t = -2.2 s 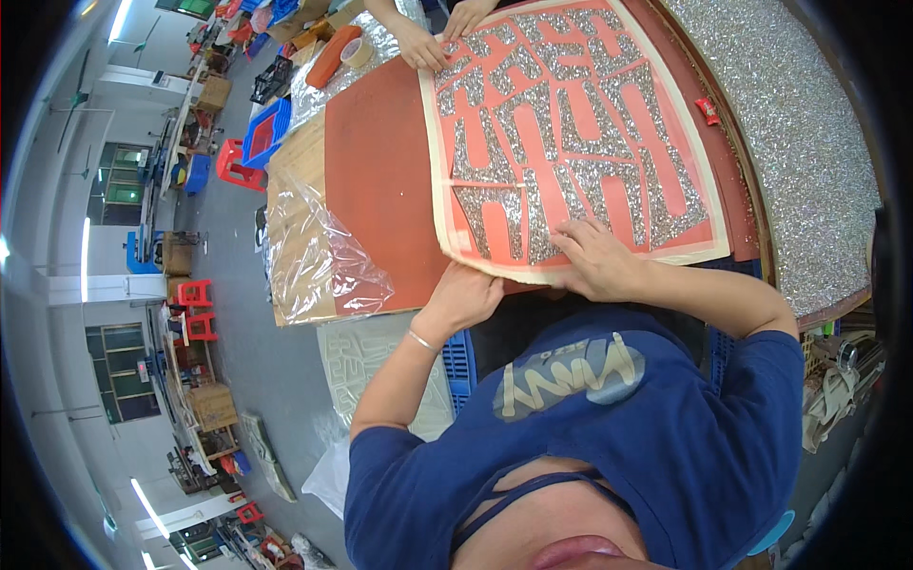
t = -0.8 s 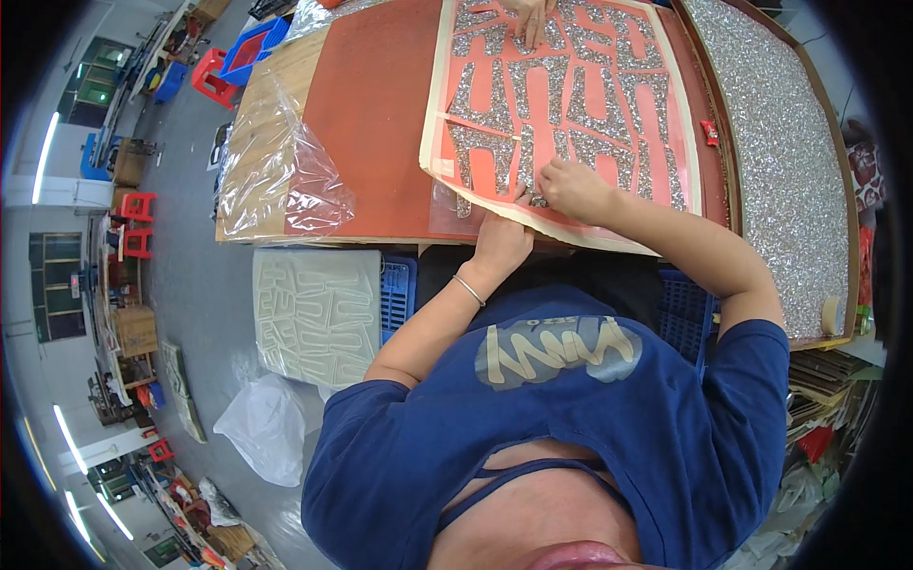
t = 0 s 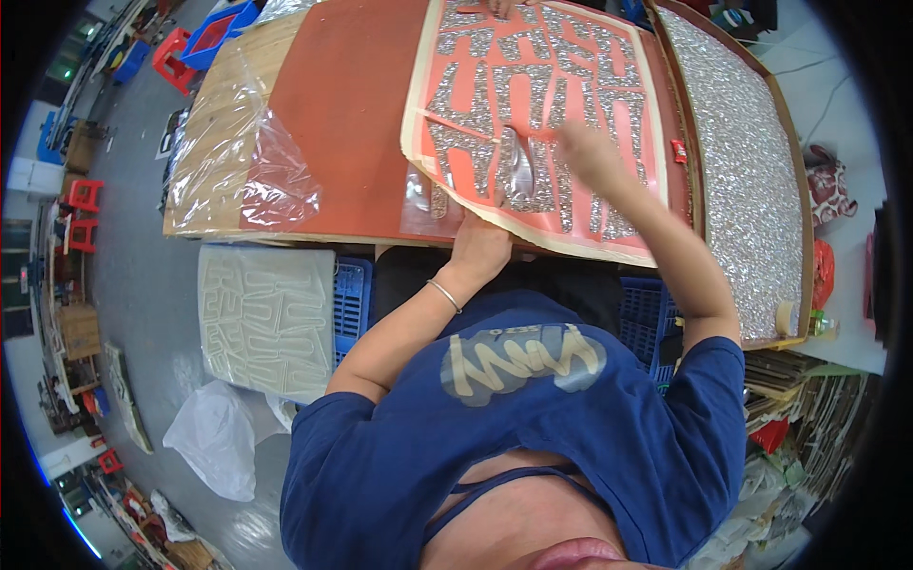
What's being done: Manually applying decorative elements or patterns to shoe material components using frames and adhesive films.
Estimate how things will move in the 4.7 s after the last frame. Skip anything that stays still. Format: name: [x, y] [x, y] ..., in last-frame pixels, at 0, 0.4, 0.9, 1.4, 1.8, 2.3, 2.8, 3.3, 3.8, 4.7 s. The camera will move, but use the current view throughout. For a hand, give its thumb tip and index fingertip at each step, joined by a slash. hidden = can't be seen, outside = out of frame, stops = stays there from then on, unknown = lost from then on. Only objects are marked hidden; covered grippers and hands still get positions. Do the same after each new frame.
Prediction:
pink cut-out stencil with cream taped border: [539, 114] [537, 115] [542, 119] [549, 111] [541, 114] [577, 72] [541, 116] [543, 89] [565, 68] [519, 103]
long pink cut-out strip: [535, 134] [582, 127] [639, 121] [690, 119] stops
long pink cut-out strip: [625, 142] [619, 150] [621, 150] [709, 70] [662, 116] stops
left hand: [506, 229]/[514, 205] [532, 236]/[515, 209] [531, 237]/[509, 202] [526, 241]/[508, 203] [525, 236]/[507, 204] [523, 231]/[543, 200] [605, 278]/[615, 238] [588, 274]/[601, 240] [598, 230]/[595, 187] [561, 186]/[560, 152]
right hand: [558, 143]/[561, 138] [635, 222]/[627, 203] [628, 223]/[625, 215] [728, 131]/[728, 116] [565, 254]/[577, 210] [698, 127]/[692, 112] [641, 240]/[638, 214] [655, 228]/[648, 209] [755, 75]/[744, 56] [565, 129]/[564, 130]

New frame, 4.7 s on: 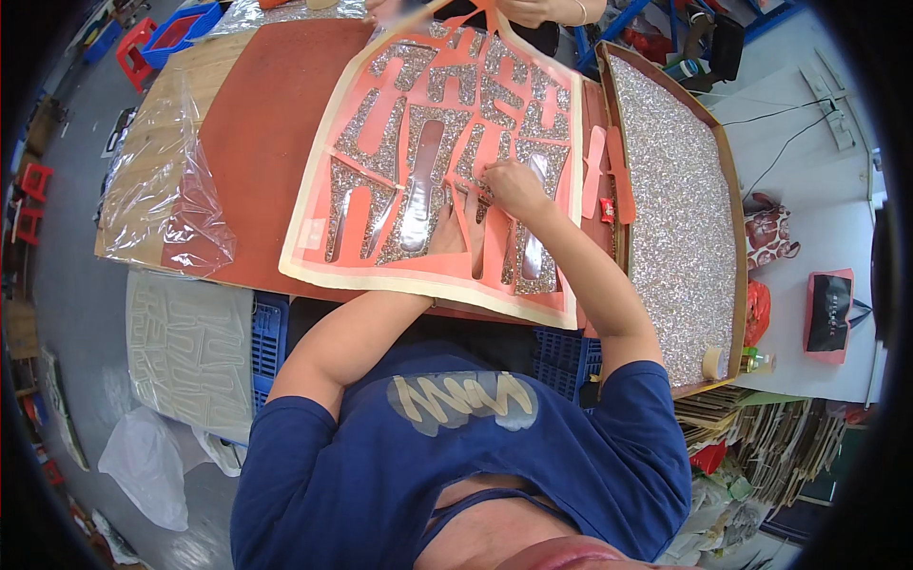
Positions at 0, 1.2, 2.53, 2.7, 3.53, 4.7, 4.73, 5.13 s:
pink cut-out stencil with cream taped border: [451, 154] [551, 152] [578, 36] [575, 41] [560, 51] [568, 101] [569, 102] [563, 71]
left hand: [482, 246]/[484, 210] [481, 215]/[483, 190] [558, 235]/[558, 193] [556, 236]/[555, 192] [556, 236]/[554, 192] [551, 238]/[560, 185] stops
right hand: [494, 185]/[493, 185] [534, 254]/[534, 220] [744, 4]/[738, 10] [753, 5]/[745, 21] outside/[716, 20] [703, 33]/[689, 23] [704, 28]/[690, 20] [737, 14]/[733, 21]

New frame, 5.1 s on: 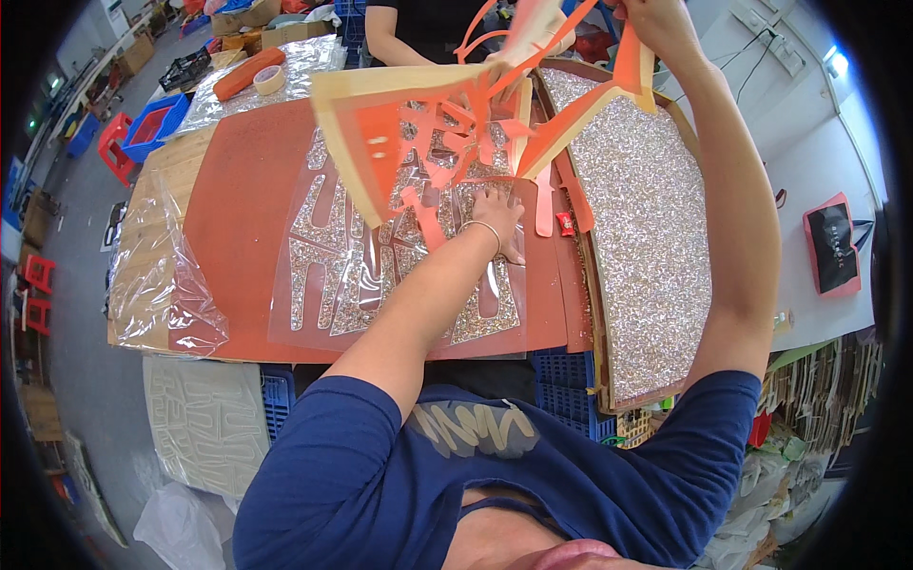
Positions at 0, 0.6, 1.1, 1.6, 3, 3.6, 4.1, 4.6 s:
pink cut-out stencil with cream taped border: [464, 107] [448, 210] [447, 212] [452, 209] [487, 200] [625, 184] [605, 182] [635, 201]
clear sheet with rhinestone patterns: [399, 221] [399, 221] [399, 221] [399, 221] [399, 221] [399, 221] [398, 209] [394, 202]
left hand: [517, 265]/[514, 208] [507, 240]/[503, 208] unknown
right hand: outside [539, 136]/[550, 136] [511, 138]/[517, 139] [514, 162]/[518, 162] [573, 145]/[574, 137] [791, 163]/[792, 160] [510, 229]/[509, 196] [637, 305]/[629, 284]

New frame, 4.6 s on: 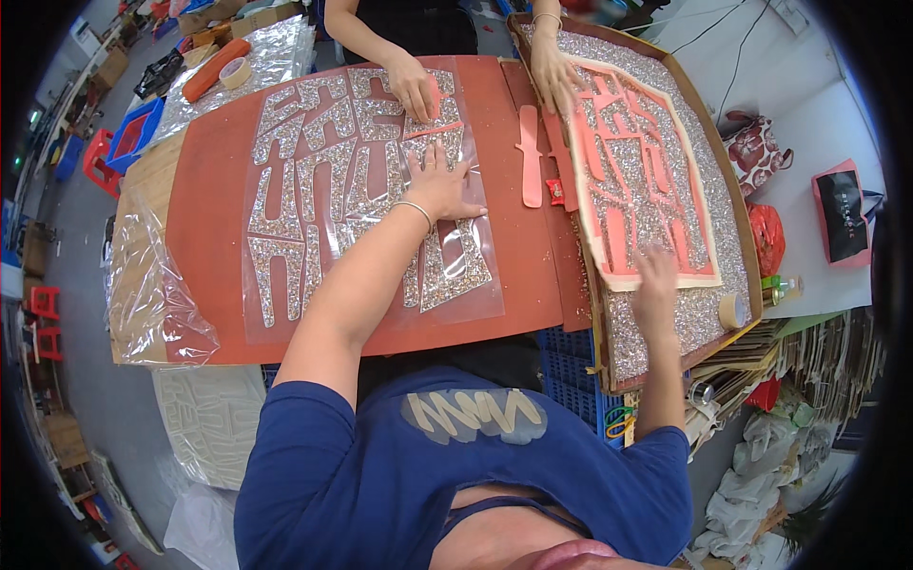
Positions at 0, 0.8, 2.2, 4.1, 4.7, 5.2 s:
pink cut-out stencil with cream taped border: [638, 174] [638, 174] [638, 174] [627, 187] [631, 178] [619, 178]
transparent plastic film: [154, 288] [154, 288] [154, 288] [154, 288] [155, 306] [156, 314]
long pink cut-out strip: [561, 160] [561, 160] [533, 110] [520, 155] stops
left hand: [482, 215]/[463, 164] [442, 124]/[424, 127] [265, 328]/[243, 318] [175, 368]/[178, 367] [180, 367]/[187, 365] [179, 368]/[185, 363]
right hand: [637, 280]/[629, 257] [492, 304]/[487, 291] [556, 134]/[561, 135] [618, 302]/[620, 302] [633, 292]/[637, 289] [405, 285]/[401, 279]

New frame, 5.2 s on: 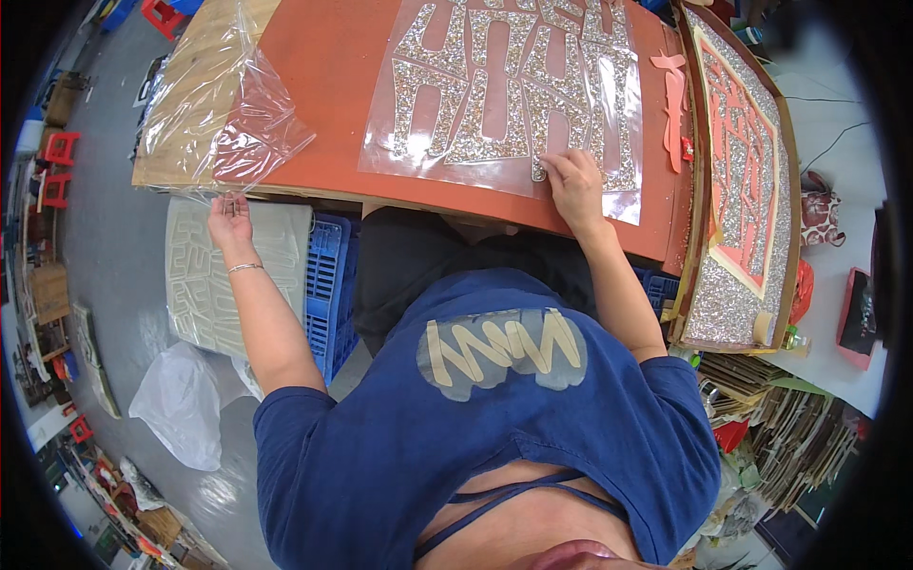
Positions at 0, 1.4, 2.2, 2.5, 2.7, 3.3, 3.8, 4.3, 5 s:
transparent plastic film: [221, 117] [204, 116] [215, 122] [239, 111] [235, 114] [271, 97] [304, 72] outside outside
left hand: [211, 200]/[221, 195] [193, 184]/[190, 182] [200, 214]/[190, 220] [198, 210]/[191, 212] [190, 214]/[188, 213] [193, 203]/[186, 195] [186, 184]/[166, 176] unknown
right hand: [550, 165]/[548, 158] [290, 148]/[318, 139] [324, 151]/[334, 147] [323, 149]/[330, 148] [324, 148]/[328, 151] [377, 126]/[373, 131] [412, 105]/[404, 111] [554, 47]/[539, 36] [734, 147]/[732, 120]

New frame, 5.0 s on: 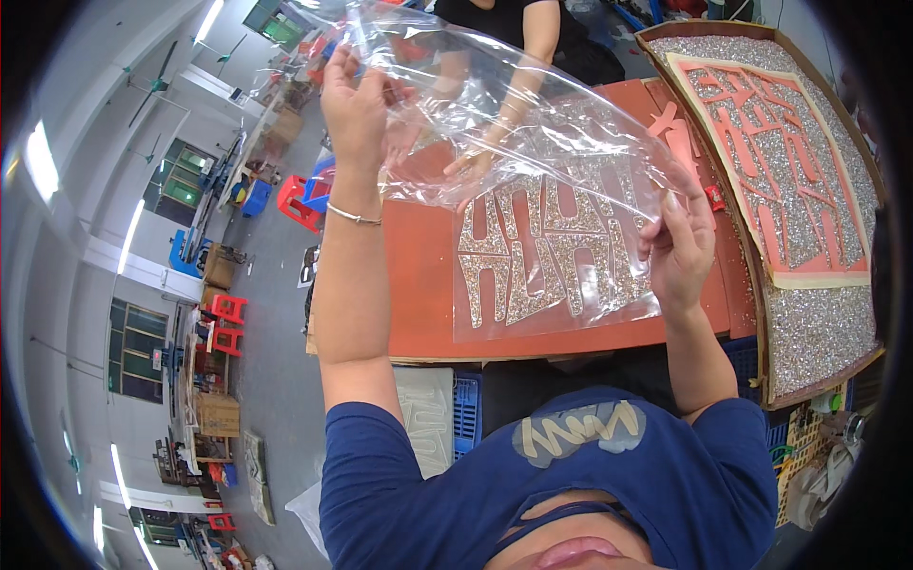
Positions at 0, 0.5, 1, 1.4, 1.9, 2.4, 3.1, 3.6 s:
transparent plastic film: [506, 121] [532, 150] [544, 198] [543, 189] [559, 183] [553, 197] [557, 190] [550, 215]
left hand: [380, 65]/[356, 43] [420, 97]/[403, 75] [455, 216]/[443, 210] [477, 217]/[472, 222] [486, 206]/[483, 211] [480, 241]/[483, 244] [488, 232]/[488, 242] [492, 300]/[505, 308]
right hand: [670, 198]/[666, 167] [690, 229]/[677, 205] [659, 270]/[646, 270] [658, 234]/[652, 239] [672, 220]/[666, 222] [676, 270]/[674, 277] [691, 254]/[689, 262] [703, 276]/[696, 275]

